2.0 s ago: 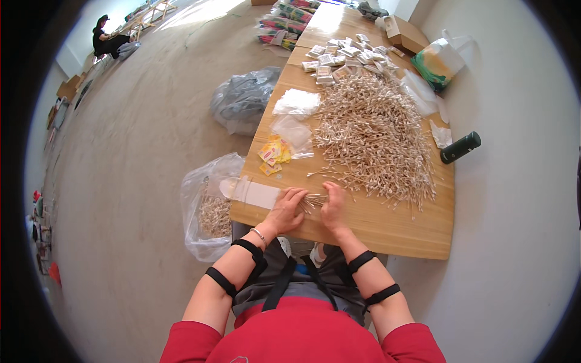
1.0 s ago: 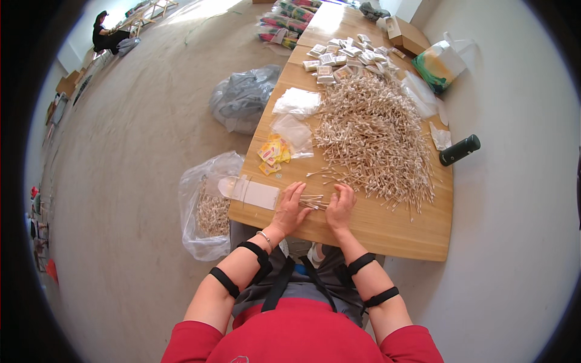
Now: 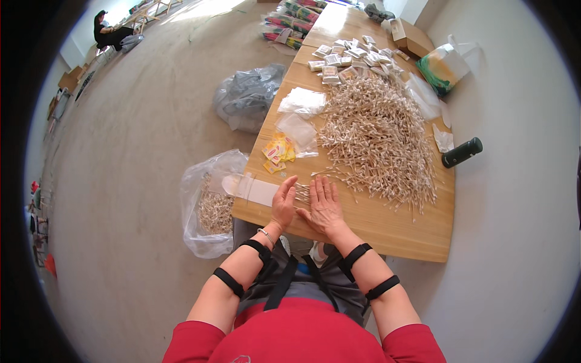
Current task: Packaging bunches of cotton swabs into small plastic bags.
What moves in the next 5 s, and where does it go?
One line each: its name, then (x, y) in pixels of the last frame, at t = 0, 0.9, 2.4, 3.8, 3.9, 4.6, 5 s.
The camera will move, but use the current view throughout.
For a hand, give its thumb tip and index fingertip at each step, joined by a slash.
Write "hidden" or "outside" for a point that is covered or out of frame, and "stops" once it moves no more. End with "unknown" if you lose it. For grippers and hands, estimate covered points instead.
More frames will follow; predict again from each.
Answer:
left hand: (292, 187)/(295, 177) (290, 186)/(293, 177) (298, 185)/(300, 175) (288, 182)/(296, 175) (288, 182)/(297, 175) (289, 182)/(297, 175) (286, 177)/(293, 169)
right hand: (298, 212)/(314, 182) (302, 217)/(311, 189) (322, 195)/(331, 174) (304, 218)/(312, 188) (311, 213)/(320, 183) (294, 211)/(309, 184) (320, 199)/(332, 180)

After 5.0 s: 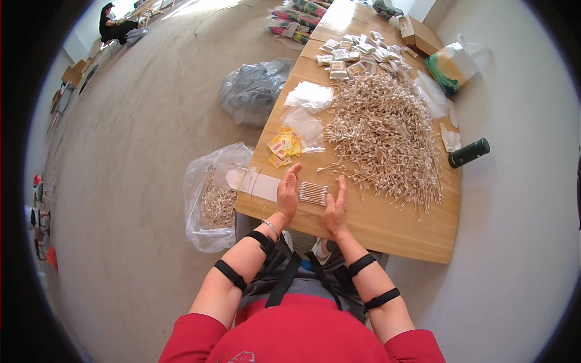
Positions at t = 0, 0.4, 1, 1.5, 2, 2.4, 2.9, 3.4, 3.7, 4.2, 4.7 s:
single cotton swab: (327, 168) (327, 168) (327, 168) (326, 168) (328, 165) (311, 176) (315, 181) hidden hidden hidden hidden
right hand: (325, 196)/(338, 176) (318, 193)/(331, 173) (299, 213)/(313, 188) (331, 169)/(330, 166) (332, 167)/(333, 165) (317, 176)/(317, 176) (328, 170)/(328, 166) (316, 188)/(312, 183) (312, 190)/(314, 175) (312, 190)/(311, 177) (297, 218)/(314, 190)

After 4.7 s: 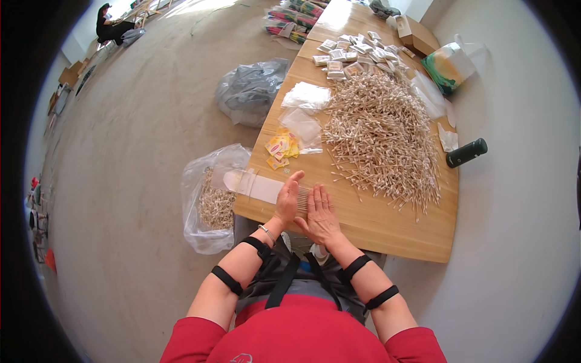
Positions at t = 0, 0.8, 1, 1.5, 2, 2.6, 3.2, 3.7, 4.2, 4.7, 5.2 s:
left hand: (294, 180)/(301, 173) (288, 182)/(296, 173) (294, 205)/(296, 190) (301, 228)/(301, 205) (302, 228)/(300, 200) (308, 222)/(301, 196) (302, 213)/(302, 192) (297, 210)/(303, 189) (296, 208)/(299, 186) (297, 195)/(294, 190) (294, 184)/(290, 186)

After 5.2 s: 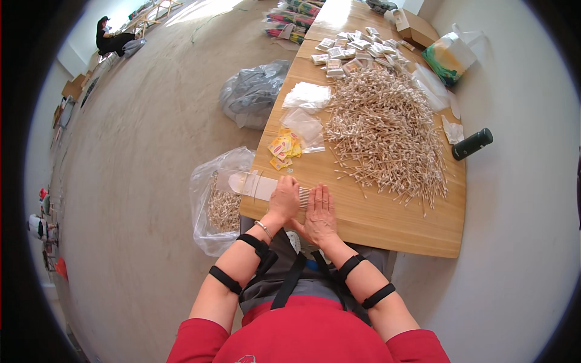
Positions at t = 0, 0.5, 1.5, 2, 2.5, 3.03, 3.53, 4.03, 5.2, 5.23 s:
first bunch of cotton swabs: (308, 197) (302, 194) (290, 189) (278, 192) (278, 190) (263, 186) (251, 184) (242, 182) (256, 184) (256, 184)
small clear plastic bag: (233, 181) (233, 181) (233, 181) (233, 181) (233, 181) (245, 182) (245, 182) (236, 180) (251, 184) (252, 184)
left hand: (298, 184)/(294, 186) (194, 200)/(187, 192) (278, 174)/(286, 165) (262, 176)/(273, 166) (267, 178)/(275, 169) (240, 192)/(246, 169) (244, 196)/(249, 173) (238, 177)/(231, 167) (247, 173)/(249, 177) (247, 173)/(248, 177)

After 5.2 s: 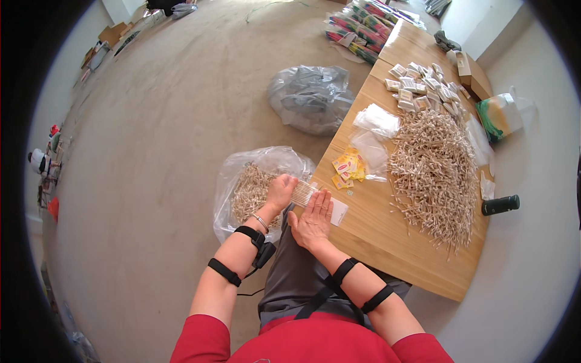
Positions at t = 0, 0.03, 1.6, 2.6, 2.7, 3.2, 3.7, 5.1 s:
yellow paper label: hidden hidden (351, 157) (307, 194) (307, 195) (301, 192) stops
second bunch of cotton swabs: hidden hidden hidden hidden hidden hidden (363, 189) (370, 221)
left hand: (296, 179)/(294, 182) (296, 179)/(294, 182) (298, 178)/(292, 181) (298, 177)/(293, 181) (300, 178)/(295, 181) (299, 177)/(295, 182) (295, 178)/(293, 180) (365, 224)/(367, 212)
right hand: (290, 214)/(319, 192) (290, 214)/(318, 192) (344, 163)/(346, 168) (317, 192)/(315, 197) (314, 191)/(314, 195) (309, 188)/(312, 191) (352, 197)/(359, 189) (370, 230)/(373, 222)

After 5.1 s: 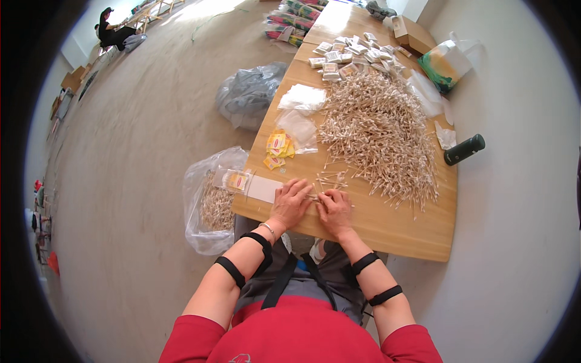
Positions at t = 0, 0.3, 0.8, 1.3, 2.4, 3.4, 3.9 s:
left hand: (310, 199)/(308, 187) (306, 198)/(306, 195) (308, 201)/(308, 199) (307, 198)/(309, 187) (308, 204)/(313, 197) (312, 206)/(310, 185) (309, 206)/(308, 190)
right hand: (319, 205)/(320, 196) (337, 196)/(337, 192) (328, 184)/(330, 176) (315, 195)/(316, 193) (321, 192)/(320, 188) (321, 196)/(321, 179) (317, 194)/(322, 175)

